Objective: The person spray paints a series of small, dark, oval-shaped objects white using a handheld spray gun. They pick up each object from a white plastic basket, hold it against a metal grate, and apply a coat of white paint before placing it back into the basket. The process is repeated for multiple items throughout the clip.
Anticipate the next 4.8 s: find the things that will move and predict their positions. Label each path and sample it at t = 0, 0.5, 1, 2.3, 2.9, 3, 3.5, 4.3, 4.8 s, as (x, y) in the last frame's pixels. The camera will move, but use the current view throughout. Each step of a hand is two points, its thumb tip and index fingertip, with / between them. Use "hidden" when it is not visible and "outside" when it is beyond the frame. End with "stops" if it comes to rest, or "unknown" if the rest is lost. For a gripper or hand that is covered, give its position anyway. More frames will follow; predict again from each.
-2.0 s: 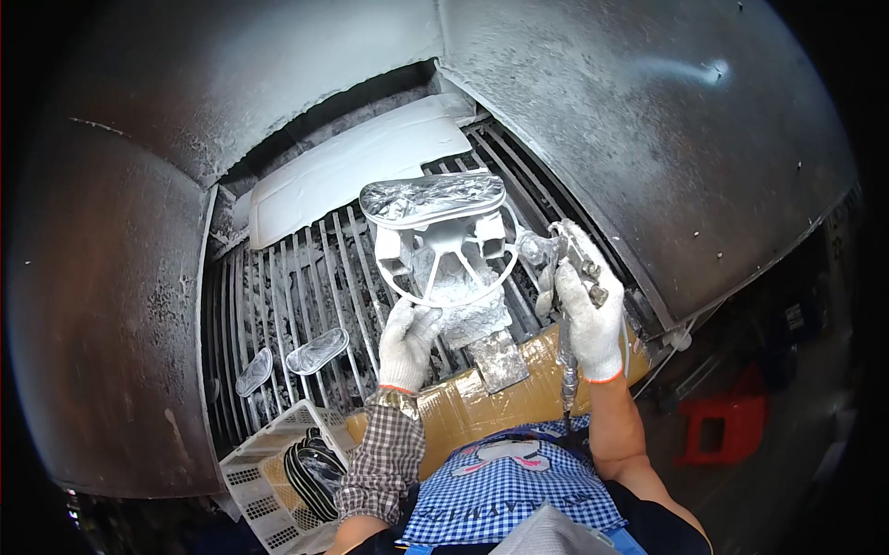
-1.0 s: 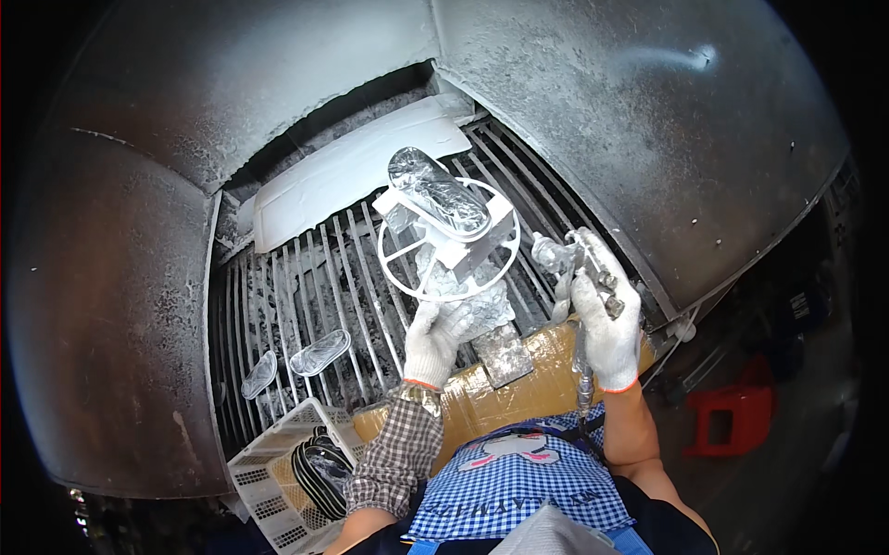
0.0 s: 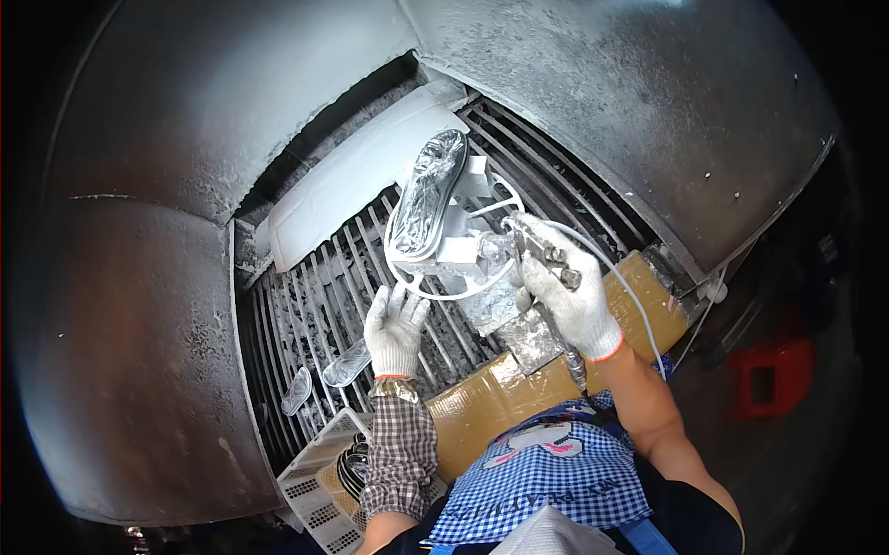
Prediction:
metal spray gun: (531, 250) (542, 223) (505, 251) (578, 226) (581, 247) (592, 242) (588, 264) (544, 251) (521, 236)
left hand: (378, 297)/(389, 286) (367, 291)/(378, 281) (424, 312)/(436, 293) (398, 307)/(410, 292) (446, 303)/(460, 286) (441, 299)/(457, 281) (410, 306)/(426, 286) (369, 292)/(380, 281) (366, 277)/(373, 270)
right hand: (524, 264)/(517, 220) (533, 235)/(533, 194) (499, 271)/(496, 226) (567, 238)/(573, 194) (576, 265)/(578, 216) (587, 260)/(588, 211) (590, 277)/(583, 227) (541, 264)/(533, 222) (517, 251)/(511, 211)

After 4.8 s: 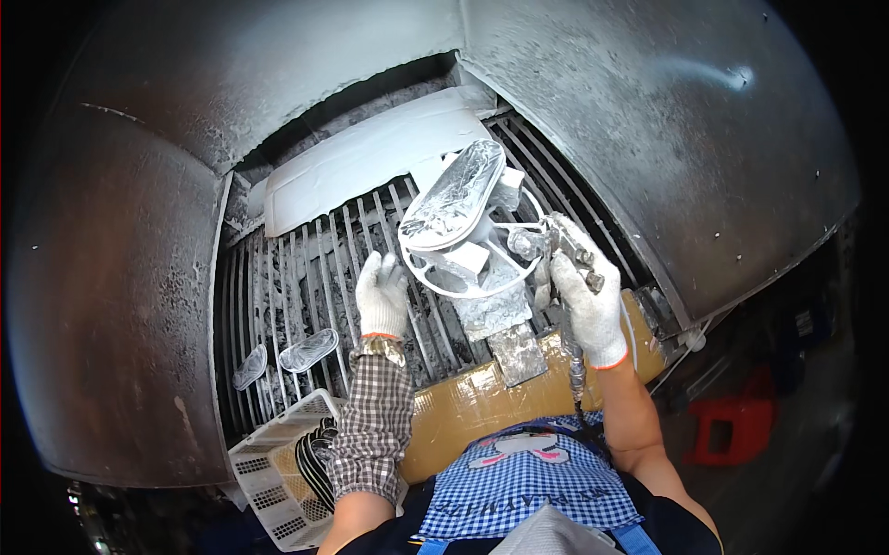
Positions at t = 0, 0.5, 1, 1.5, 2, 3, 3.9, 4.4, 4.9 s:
metal spray gun: (557, 250) (573, 242) (591, 249) (581, 301) (572, 347) (562, 371) (556, 370) stops
film-masked shoe sole: (453, 194) (455, 190) (458, 187) (459, 187) (460, 184) (409, 340) (383, 316) stops
film-masked shoe sole: (328, 452) (328, 452) (328, 452) (328, 452) (328, 452) (328, 452) (328, 452) (351, 474) (307, 398)
left hand: (373, 257)/(379, 253) (428, 300)/(439, 289) (431, 296)/(445, 281) (462, 281)/(471, 275) (499, 197)/(483, 189) (405, 343)/(411, 335) (310, 418)/(306, 411) (330, 448)/(318, 437) (260, 404)/(234, 371)
right hand: (552, 262)/(550, 224) (568, 255)/(572, 216) (585, 263)/(591, 223) (575, 313)/(577, 275) (566, 365)/(573, 330) (554, 387)/(552, 358) (550, 388)/(546, 362) (545, 390)/(541, 364) (544, 390)/(548, 361)

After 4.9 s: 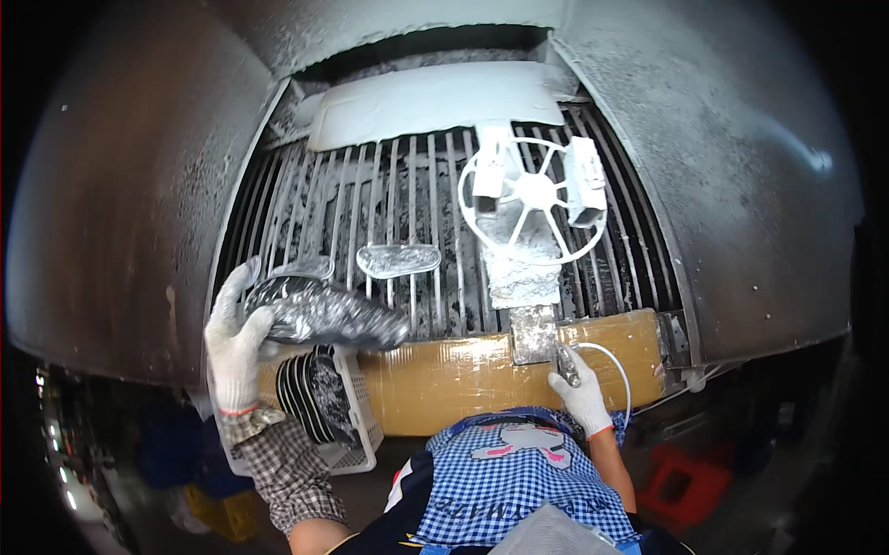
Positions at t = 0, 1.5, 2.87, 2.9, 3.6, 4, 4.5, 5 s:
metal spray gun: (565, 365) (576, 359) (598, 350) (601, 347) (609, 274) (616, 244) (635, 238) (639, 234)
film-masked shoe sole: (328, 315) (540, 144) (568, 145) (569, 144) (532, 153) stops
left hand: (265, 310)/(245, 269) (475, 132)/(465, 121) (507, 171)/(530, 143) (504, 169)/(525, 137) (518, 273)/(526, 246) (520, 266)/(528, 250) stops
right hand: (552, 378)/(562, 351) (564, 373)/(575, 347) (585, 359)/(599, 329) (588, 356)/(601, 325) (607, 295)/(603, 237) (614, 257)/(612, 219) (631, 251)/(633, 217) (641, 241)/(641, 208)

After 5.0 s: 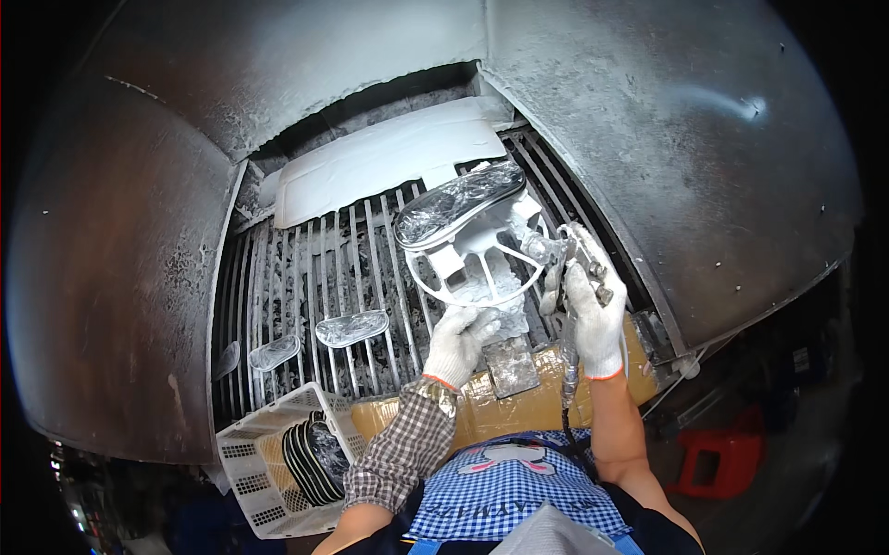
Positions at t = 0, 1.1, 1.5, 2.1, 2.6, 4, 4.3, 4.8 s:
metal spray gun: (569, 257) (611, 247) (611, 258) (613, 280) (612, 287) (557, 283) (569, 262) (599, 255)
film-masked shoe sole: (460, 204) (461, 203) (462, 197) (469, 194) (470, 196) (477, 198) stops
left hand: (472, 310)/(477, 291) (453, 310)/(460, 290) (425, 304)/(434, 288) (467, 310)/(479, 295) (423, 304)/(438, 291) (419, 296)/(426, 303) (443, 306)/(461, 301) (429, 303)/(450, 292)
right hand: (570, 264)/(569, 230) (609, 254)/(612, 222) (609, 264)/(612, 231) (613, 288)/(613, 253) (611, 298)/(610, 261) (554, 296)/(549, 256) (568, 272)/(568, 240) (595, 262)/(601, 231)

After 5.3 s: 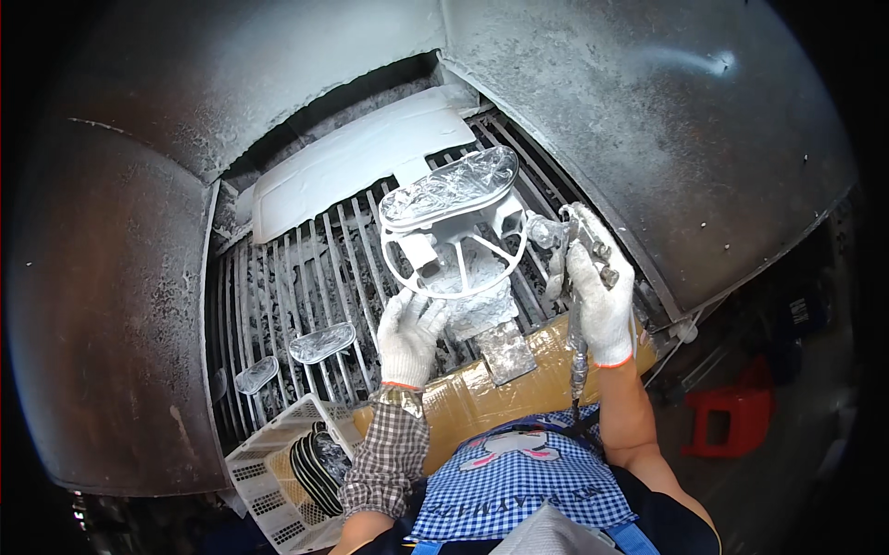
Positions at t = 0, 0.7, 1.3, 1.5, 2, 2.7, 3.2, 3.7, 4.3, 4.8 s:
metal spray gun: (574, 239) (584, 253) (596, 269) (596, 267) (602, 278) (536, 271) (599, 250) (593, 315) (579, 342) (584, 342)
film-masked shoe sole: (449, 189) (451, 190) (454, 195) (453, 196) (449, 198) (430, 200) (429, 195) stops
left hand: (395, 300)/(415, 282) (366, 288)/(385, 282) (415, 293)/(423, 293) (447, 299)/(461, 288) (416, 301)/(435, 287) (416, 309)/(427, 302) (424, 308)/(441, 294) (409, 299)/(422, 287) (448, 266)/(453, 258) (462, 191)/(455, 184)
right hand: (570, 247)/(570, 213) (583, 260)/(580, 225) (598, 284)/(595, 244) (596, 282)/(593, 241) (609, 289)/(602, 248) (538, 284)/(531, 243) (601, 254)/(606, 220) (580, 317)/(589, 296) (567, 345)/(581, 330) (571, 344)/(581, 328)

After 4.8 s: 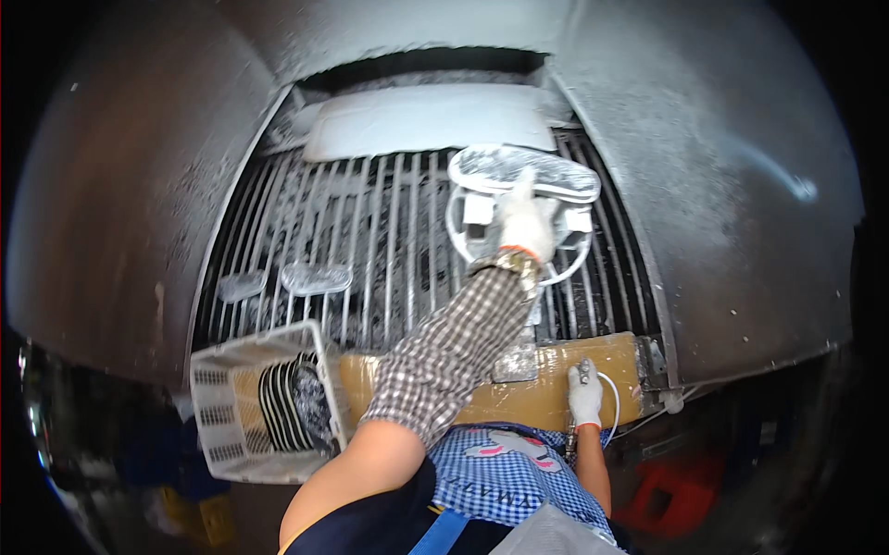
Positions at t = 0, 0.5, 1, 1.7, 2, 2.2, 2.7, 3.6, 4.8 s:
metal spray gun: (583, 373) (588, 373) (591, 377) (597, 373) (595, 370) (593, 368) (591, 371) (553, 367) (530, 358)
film-masked shoe sole: (524, 173) (371, 222) (414, 305) (380, 257) stops
film-masked shoe sole: (314, 408) (314, 408) (314, 408) (314, 408) (314, 408) (316, 409) (285, 392) (510, 320) (540, 314)
left hand: (552, 189)/(544, 180) (369, 226)/(374, 216) (411, 302)/(419, 296) (410, 302)/(414, 296) (309, 352)/(299, 339) (315, 381)/(301, 356) (271, 379)/(264, 359) (458, 332)/(465, 311) (474, 338)/(495, 318)
right hand: (573, 370)/(585, 360) (577, 370)/(586, 361) (580, 371)/(590, 361) (584, 371)/(591, 364) (582, 368)/(589, 359) (581, 367)/(588, 357) (579, 369)/(589, 357) (541, 380)/(564, 342) (513, 374)/(538, 323)

